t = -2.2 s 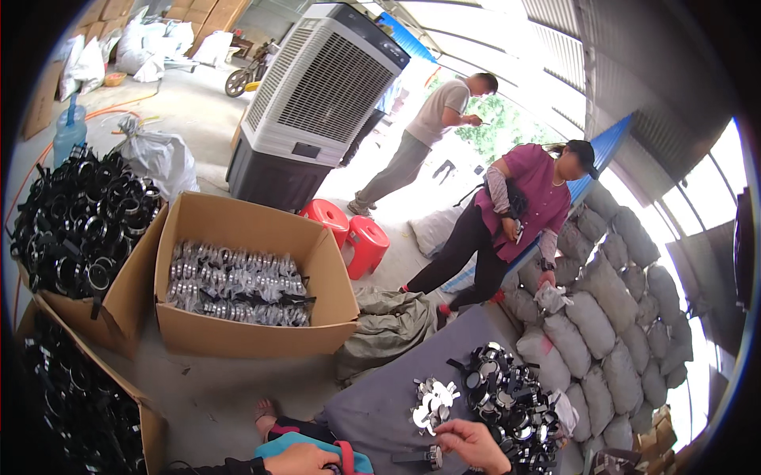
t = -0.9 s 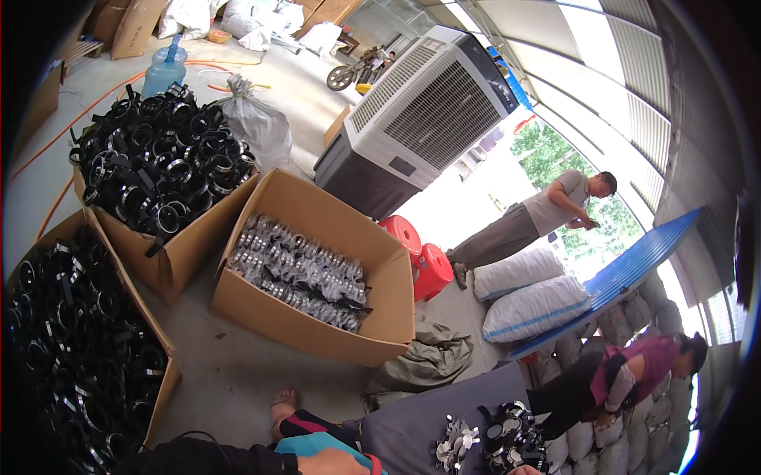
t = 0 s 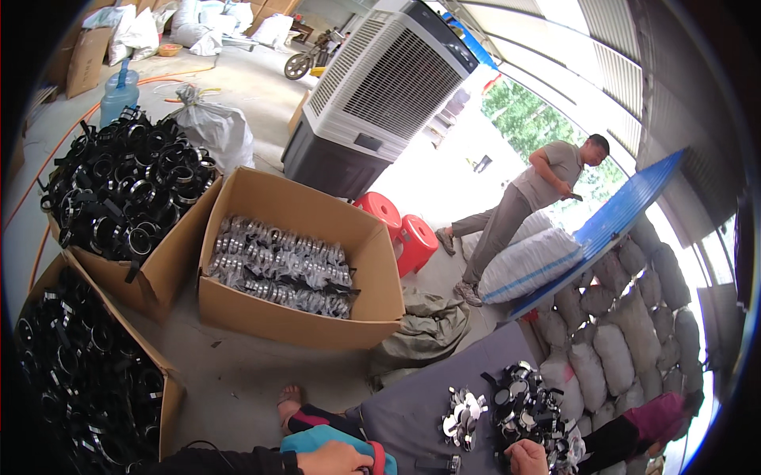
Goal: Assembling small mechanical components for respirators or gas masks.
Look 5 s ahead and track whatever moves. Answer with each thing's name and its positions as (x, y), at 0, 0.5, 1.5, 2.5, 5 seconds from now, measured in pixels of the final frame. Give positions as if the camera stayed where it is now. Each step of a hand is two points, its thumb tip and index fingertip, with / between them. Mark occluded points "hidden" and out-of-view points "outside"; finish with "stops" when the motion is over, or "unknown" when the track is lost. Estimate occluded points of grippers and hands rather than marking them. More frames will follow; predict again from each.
teal and red fabric bag: (342, 448) (343, 448) (355, 458) stops
right hand: (513, 446)/(505, 453) (496, 473)/outside outside outside unknown

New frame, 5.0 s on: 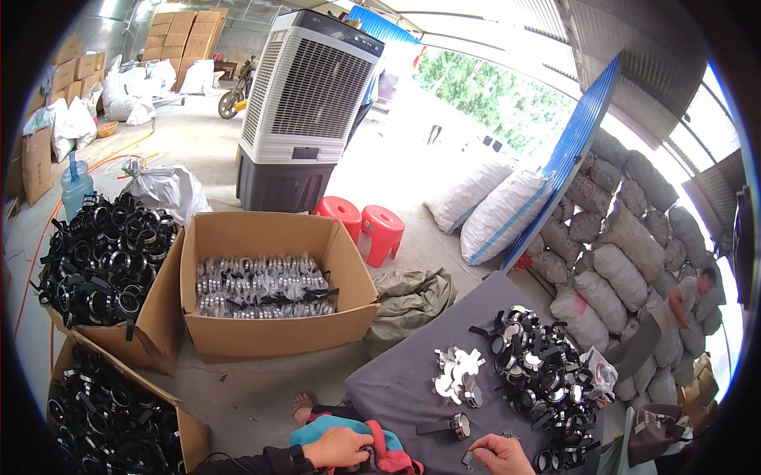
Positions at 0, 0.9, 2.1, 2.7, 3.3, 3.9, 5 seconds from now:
teal and red fabric bag: (364, 439) (367, 441) (366, 441) (368, 442) (370, 443) (369, 445) (347, 443)

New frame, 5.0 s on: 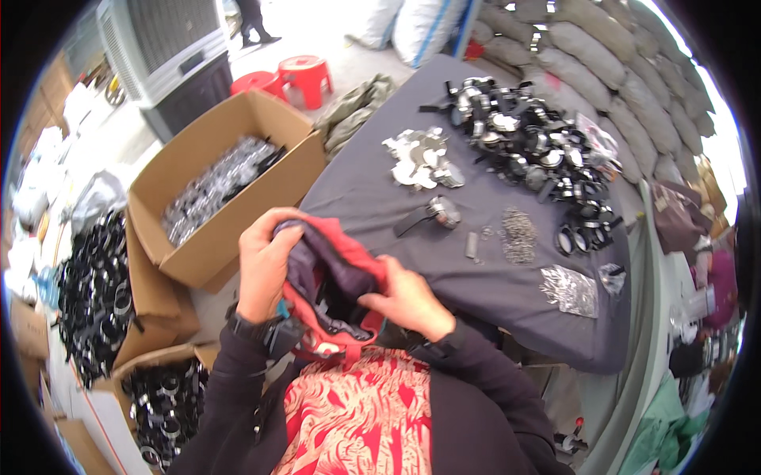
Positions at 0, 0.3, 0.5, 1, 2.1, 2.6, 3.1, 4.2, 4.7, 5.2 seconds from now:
teal and red fabric bag: (327, 285) (329, 287) (343, 280) (361, 278) (563, 406) (515, 382) (501, 381) (506, 376) stops
black and silver ring with handle: (440, 213) (440, 213) (440, 213) (440, 213) (440, 213) (440, 213) (440, 213) (439, 221) (434, 230) (435, 222)
left hand: (294, 230)/(302, 219) (282, 225)/(287, 211) (323, 226)/(328, 213) (366, 247)/(373, 214) (407, 192)/(413, 175) (345, 182)/(346, 166) (402, 214)/(412, 185) (425, 221)/(420, 209) (418, 222)/(412, 217) (412, 220)/(415, 215)
right hand: (364, 297)/(379, 262) (352, 286)/(341, 266) (329, 302)/(318, 263) (337, 295)/(337, 249) (585, 407)/(590, 404) (535, 390)/(543, 386) (507, 393)/(521, 398) (499, 312)/(499, 307) (492, 274)/(493, 270) (465, 245)/(476, 242)

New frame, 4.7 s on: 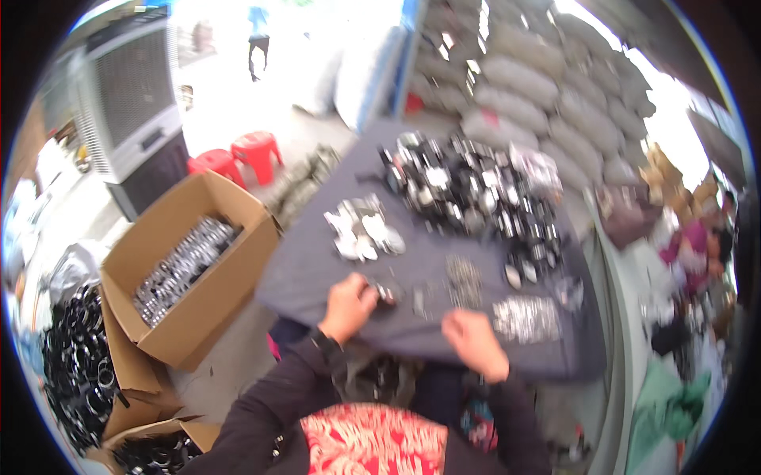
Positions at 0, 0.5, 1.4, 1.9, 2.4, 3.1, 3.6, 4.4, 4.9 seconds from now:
black and silver ring with handle: (384, 294) (384, 286) (378, 298) (390, 300) (389, 297) (391, 302) (412, 318) (539, 214) hidden
small black rectangular cover piece: (420, 300) (418, 293) hidden hidden (399, 283) hidden hidden hidden hidden
left hand: (371, 288)/(364, 285) (365, 287)/(368, 282) (372, 297)/(375, 293) (377, 304)/(372, 293) (374, 295)/(367, 288) (382, 304)/(378, 298) (396, 316)/(395, 304) (381, 313)/(382, 308) (374, 286)/(375, 282)
right hand: (448, 324)/(449, 320) (420, 302)/(430, 296) (389, 301)/(387, 292) (383, 296)/(382, 290) (409, 281)/(414, 281) (395, 318)/(400, 283) (416, 343)/(420, 305) (544, 202)/(548, 222) (447, 281)/(437, 279)

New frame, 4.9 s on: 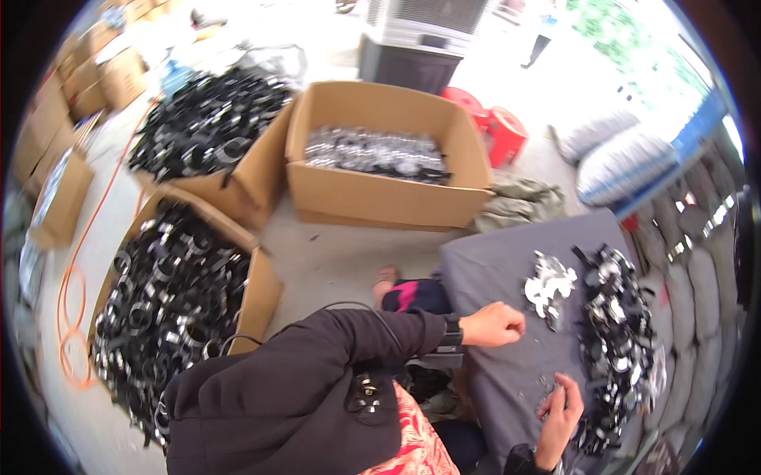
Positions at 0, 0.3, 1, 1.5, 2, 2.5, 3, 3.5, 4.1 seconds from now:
black and silver ring with handle: hidden hidden hidden hidden (457, 335) (522, 355) (523, 340) (517, 345) (518, 345)
left hand: (514, 334)/(517, 332) (299, 206)/(303, 203) (206, 274)/(202, 272) (187, 240)/(178, 248) (456, 332)/(438, 320) (511, 349)/(523, 329) (503, 357)/(526, 334) (497, 363)/(518, 343) (500, 358)/(520, 339)
right hand: (559, 386)/(555, 377) (522, 373)/(518, 366) (520, 367)/(518, 359) (502, 352)/(500, 342) (480, 349)/(472, 333) (505, 377)/(501, 374) (500, 379)/(501, 375) (538, 385)/(543, 380) (508, 392)/(515, 390)

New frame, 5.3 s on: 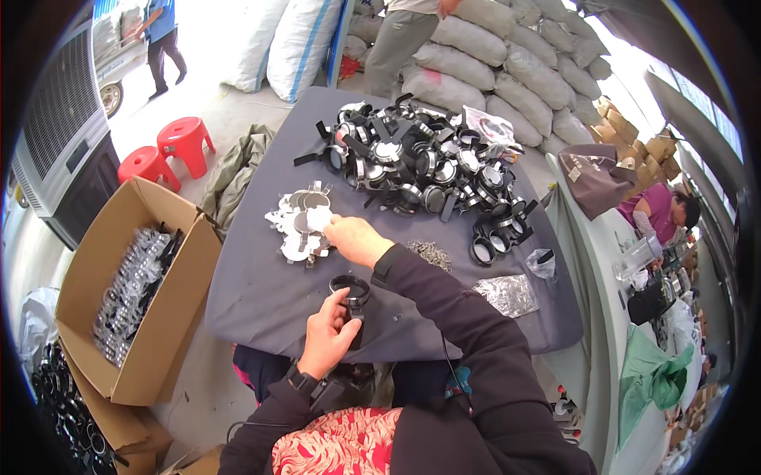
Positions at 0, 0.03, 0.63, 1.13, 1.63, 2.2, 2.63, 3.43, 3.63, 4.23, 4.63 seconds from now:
round silver metal flap: (319, 218) (319, 219) (367, 253) (351, 286) (349, 284) (346, 283) (346, 282) (355, 284) (357, 285) (356, 283) (351, 290)
left hand: (354, 323)/(347, 292) (354, 324)/(347, 293) (361, 313)/(350, 283) (359, 314)/(340, 272) (360, 314)/(355, 286) (361, 317)/(356, 291) (360, 314)/(357, 291) (353, 296)/(358, 286) (353, 296)/(358, 286) (354, 297)/(358, 288) (363, 305)/(364, 293)
right hand: (340, 232)/(335, 228) (338, 236)/(333, 231) (367, 235)/(370, 233) (369, 285)/(372, 281) (368, 299)/(367, 297) (367, 302)/(366, 298) (367, 309)/(365, 301) (397, 312)/(405, 306) (396, 309)/(402, 305) (383, 309)/(383, 307) (374, 308)/(374, 305)

